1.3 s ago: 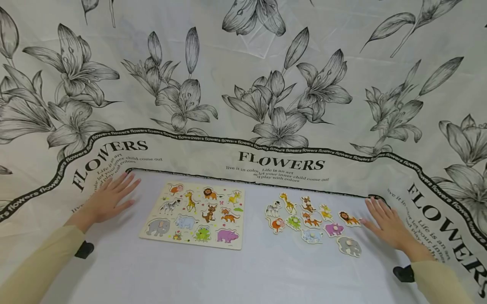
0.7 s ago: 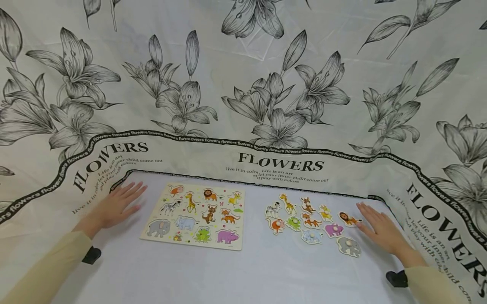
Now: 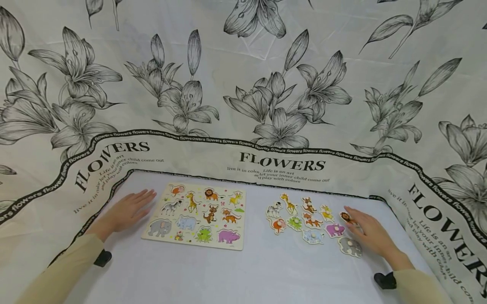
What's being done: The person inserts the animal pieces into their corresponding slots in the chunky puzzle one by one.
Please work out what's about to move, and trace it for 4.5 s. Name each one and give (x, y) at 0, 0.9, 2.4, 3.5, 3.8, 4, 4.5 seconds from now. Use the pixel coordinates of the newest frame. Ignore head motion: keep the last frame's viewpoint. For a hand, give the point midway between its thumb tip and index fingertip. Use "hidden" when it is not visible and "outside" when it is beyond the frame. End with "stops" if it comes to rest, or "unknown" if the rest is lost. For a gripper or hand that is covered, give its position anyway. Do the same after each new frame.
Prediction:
left hand: (161, 202) (169, 206) (171, 205) unknown
right hand: (350, 215) (330, 214) (292, 219) (285, 223) stops

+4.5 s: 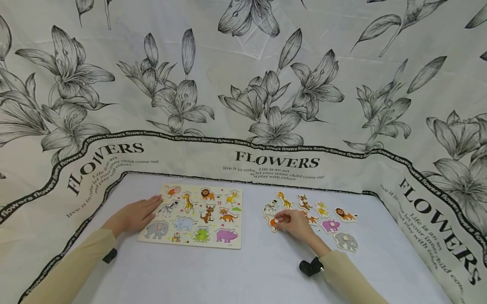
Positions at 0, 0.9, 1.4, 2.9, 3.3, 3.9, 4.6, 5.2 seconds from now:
orange bird puzzle piece: (274, 223) (274, 224) (273, 223) (259, 215) (248, 210) (227, 206) (212, 200) (196, 195)
right hand: (282, 220) (282, 220) (282, 220) (268, 212) (256, 208) (236, 204) (220, 198) (204, 193)

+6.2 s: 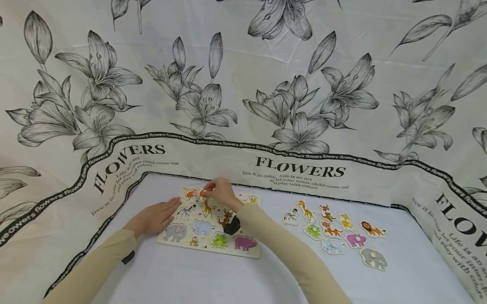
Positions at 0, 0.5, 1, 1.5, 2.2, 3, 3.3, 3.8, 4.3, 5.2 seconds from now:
orange bird puzzle piece: (203, 194) (197, 193) (194, 192) (192, 193) stops
right hand: (211, 191) (205, 191) (202, 190) (200, 191) (199, 191) (203, 190) (209, 190) (221, 191) (230, 198) (251, 208)

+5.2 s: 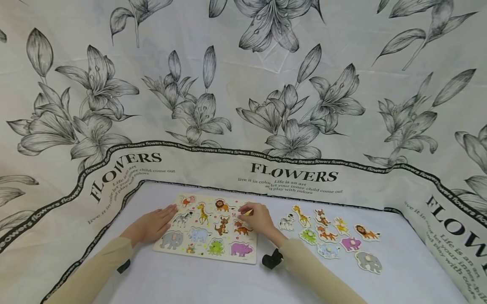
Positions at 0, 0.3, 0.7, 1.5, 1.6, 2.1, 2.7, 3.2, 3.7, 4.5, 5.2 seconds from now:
zebra puzzle piece: (287, 222) (287, 222) (287, 222) (287, 222) (287, 222) (287, 222) (286, 222) (286, 223) (284, 223) (271, 221) (252, 220)
right hand: (246, 213) (255, 215) (266, 218) (288, 220) (291, 219) (295, 218) (294, 218) (294, 218) (292, 217) (279, 216) (261, 214)

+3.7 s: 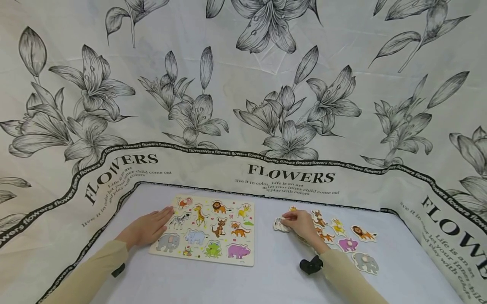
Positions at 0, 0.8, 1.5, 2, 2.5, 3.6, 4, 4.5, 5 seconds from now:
zebra puzzle piece: (282, 224) (268, 223) (250, 221) (236, 221) (221, 220) (199, 219) (192, 219) (185, 221) (180, 221)
right hand: (289, 219) (276, 217) (258, 215) (245, 214) (230, 215) (207, 213) (203, 212) (196, 212) (191, 212)

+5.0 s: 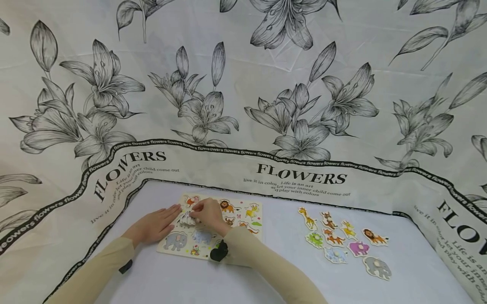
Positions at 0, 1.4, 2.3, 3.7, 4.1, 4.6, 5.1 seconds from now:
right hand: (199, 211) (195, 214) (195, 217) (201, 222) (211, 222) (225, 219) (242, 216)

